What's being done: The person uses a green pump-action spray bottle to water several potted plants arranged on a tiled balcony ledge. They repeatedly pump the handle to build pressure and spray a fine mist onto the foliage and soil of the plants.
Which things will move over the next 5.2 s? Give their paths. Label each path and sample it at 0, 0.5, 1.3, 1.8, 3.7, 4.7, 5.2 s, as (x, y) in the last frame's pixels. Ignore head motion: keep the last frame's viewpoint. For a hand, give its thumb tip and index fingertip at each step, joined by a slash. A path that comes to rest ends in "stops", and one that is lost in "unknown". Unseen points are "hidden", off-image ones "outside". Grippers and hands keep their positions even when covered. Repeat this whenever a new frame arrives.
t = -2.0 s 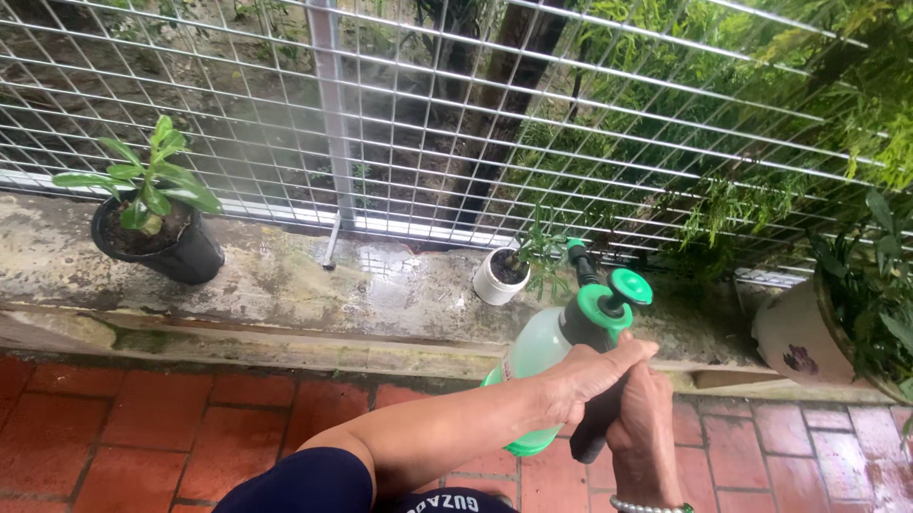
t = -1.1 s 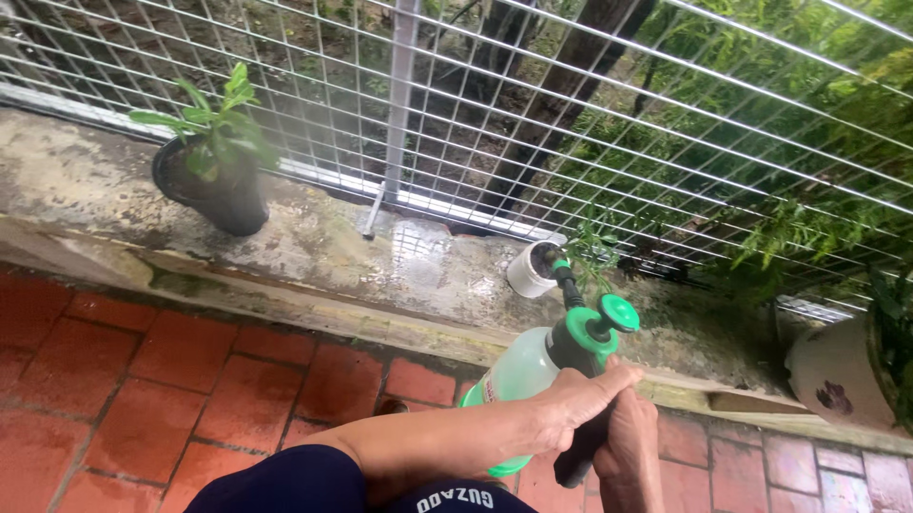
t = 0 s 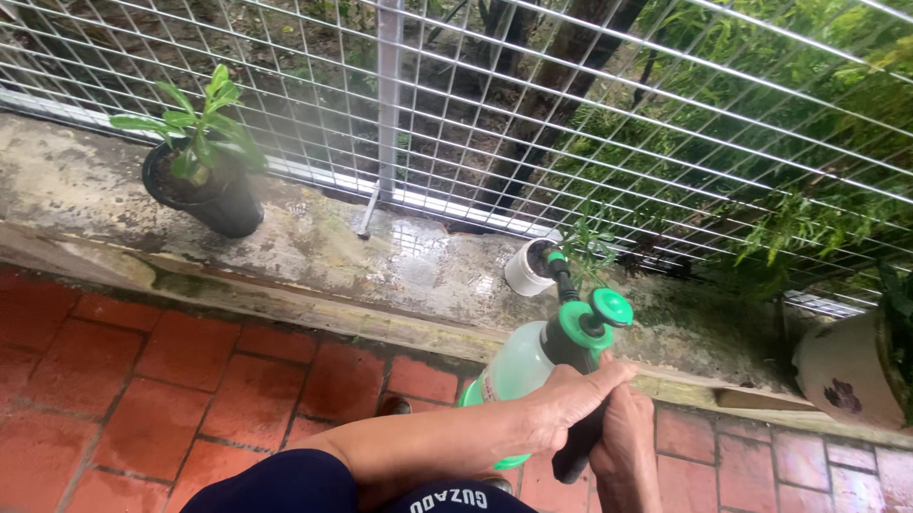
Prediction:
green pump spray bottle: (541, 362) (551, 369) (559, 349) (545, 361) (598, 376) (561, 361) (596, 351)
left hand: (630, 367)/(605, 398) (644, 379)/(609, 406) (652, 359)/(619, 387) (635, 370)/(607, 399) (706, 404)/(673, 426) (657, 382)/(642, 412) (700, 378)/(674, 402)
right hand: (616, 361)/(594, 376) (626, 372)/(599, 389) (635, 354)/(609, 373) (620, 366)/(594, 382) (658, 413)/(679, 419) (638, 369)/(610, 381) (681, 362)/(651, 372)

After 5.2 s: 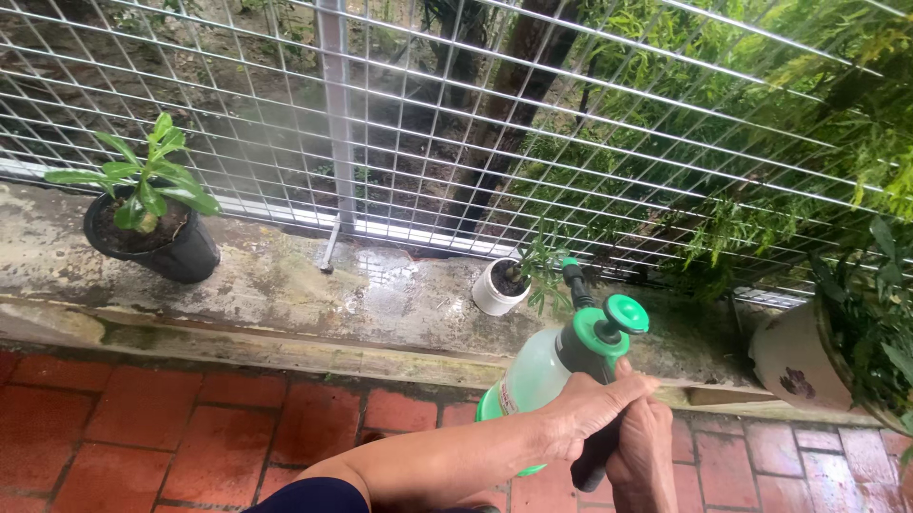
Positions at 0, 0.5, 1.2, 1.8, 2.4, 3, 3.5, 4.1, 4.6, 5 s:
green pump spray bottle: (555, 365) (493, 367) (544, 358) (510, 372) (513, 385) (563, 374) (510, 376) (531, 364) (541, 377) (511, 395)
left hand: (649, 380)/(631, 406) (582, 365)/(575, 389) (634, 368)/(623, 396) (596, 375)/(586, 404) (601, 394)/(590, 420) (657, 393)/(636, 417) (600, 382)/(588, 407) (623, 381)/(611, 405) (636, 400)/(619, 425) (601, 412)/(589, 441)
right hand: (633, 365)/(608, 378) (566, 354)/(545, 366) (616, 354)/(597, 366) (581, 364)/(565, 373) (587, 382)/(565, 398) (638, 378)/(615, 385) (582, 367)/(564, 376) (609, 366)/(586, 372) (624, 385)/(597, 397) (590, 396)/(562, 410)

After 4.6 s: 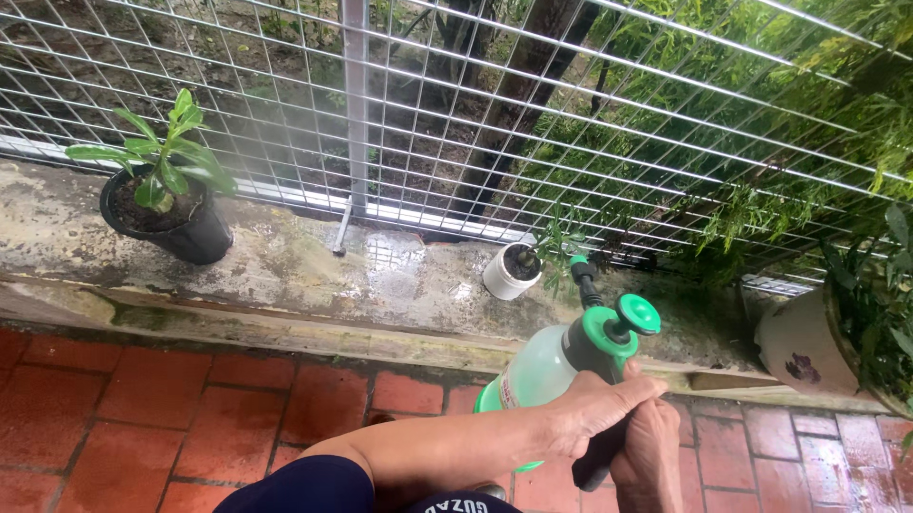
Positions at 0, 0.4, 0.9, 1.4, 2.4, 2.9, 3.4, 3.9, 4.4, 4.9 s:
green pump spray bottle: (559, 361) (530, 378) (523, 373) (567, 355) (510, 364) (555, 343) (555, 361) (520, 374) (541, 376) (579, 350)
left hand: (658, 384)/(637, 409) (622, 394)/(608, 424) (615, 386)/(600, 412) (668, 379)/(646, 399) (600, 369)/(585, 394) (651, 359)/(630, 384) (650, 377)/(629, 402) (608, 383)/(593, 411) (634, 387)/(614, 413) (680, 370)/(658, 395)
right hand: (643, 370)/(614, 381) (609, 380)/(580, 393) (599, 372)/(574, 391) (649, 364)/(623, 373) (584, 355)/(562, 362) (632, 347)/(610, 353) (631, 364)/(603, 375) (590, 372)/(567, 387) (614, 377)/(592, 397) (661, 358)/(633, 365)

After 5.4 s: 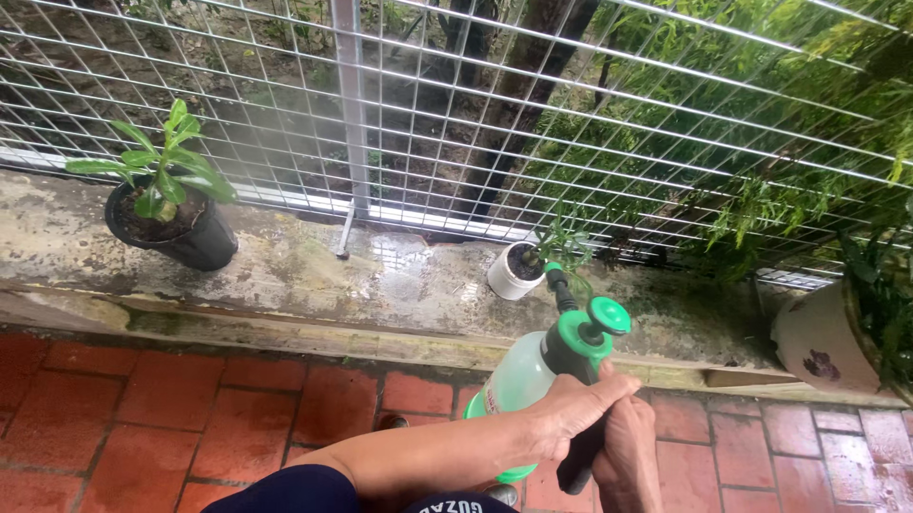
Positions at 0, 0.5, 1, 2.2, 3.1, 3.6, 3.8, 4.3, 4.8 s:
green pump spray bottle: (542, 368) (516, 356) (576, 343) (515, 373) (586, 365) (529, 368) (519, 359) (565, 337) (570, 363)
left hand: (634, 380)/(614, 407) (607, 362)/(594, 389) (681, 360)/(661, 387) (602, 382)/(588, 410) (687, 389)/(664, 414) (617, 375)/(598, 400) (610, 362)/(591, 385) (665, 352)/(633, 372) (670, 379)/(639, 403)
right hand: (615, 369)/(593, 385) (591, 351)/(572, 359) (660, 346)/(636, 354) (586, 371)/(563, 387) (667, 373)/(640, 385) (601, 363)/(583, 379) (591, 349)/(572, 363) (644, 336)/(621, 343) (650, 365)/(624, 375)

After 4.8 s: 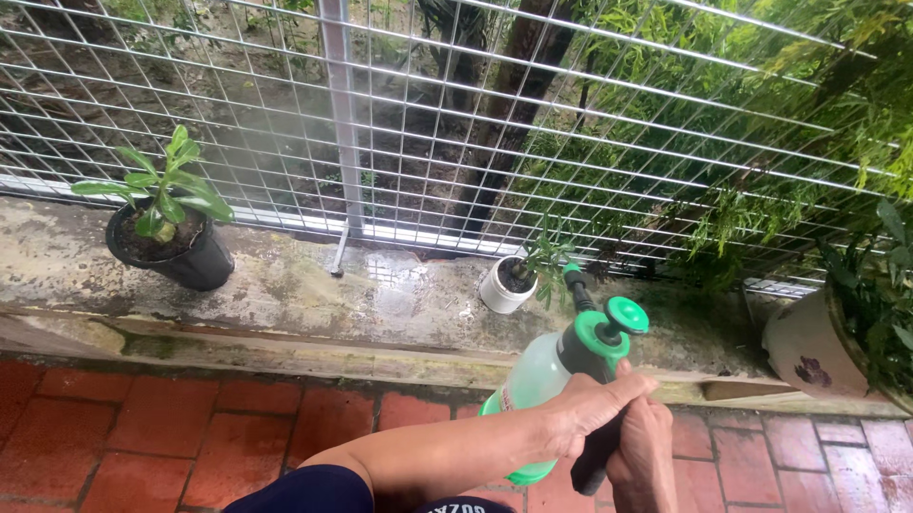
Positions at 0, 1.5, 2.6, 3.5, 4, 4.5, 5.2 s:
green pump spray bottle: (556, 369) (562, 357) (507, 383) (563, 355) (506, 363) (545, 351) (550, 366)
left hand: (650, 379)/(624, 406) (656, 369)/(632, 397) (589, 384)/(576, 413) (655, 365)/(635, 394) (586, 356)/(575, 390) (634, 355)/(620, 384) (636, 370)/(615, 401)
right hand: (633, 369)/(609, 380) (638, 357)/(615, 369) (574, 375)/(555, 395) (638, 356)/(615, 364) (573, 352)/(553, 364) (617, 347)/(593, 358) (619, 362)/(597, 377)

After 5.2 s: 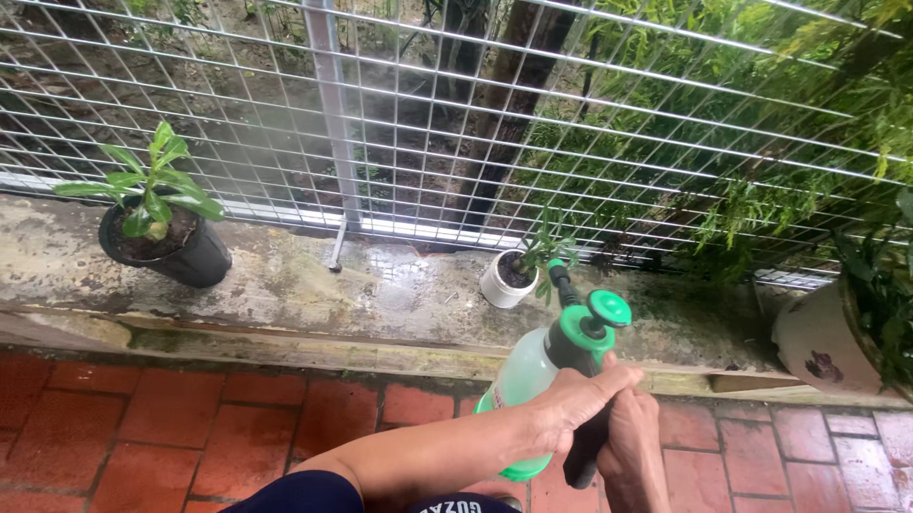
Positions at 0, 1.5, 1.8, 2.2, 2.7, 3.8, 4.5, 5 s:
green pump spray bottle: (546, 365) (568, 358) (523, 372) (499, 370) (565, 348) (510, 359) (559, 406) (552, 371)
left hand: (635, 371)/(613, 400) (661, 372)/(635, 397) (607, 375)/(587, 402) (582, 368)/(569, 396) (657, 357)/(642, 386) (596, 373)/(587, 406) (657, 427)/(637, 445) (646, 391)/(629, 413)
right hand: (618, 360)/(596, 375) (642, 361)/(621, 372) (592, 365)/(574, 379) (568, 359)/(549, 373) (639, 348)/(618, 355) (587, 362)/(564, 375) (634, 403)/(609, 417) (629, 370)/(607, 379)

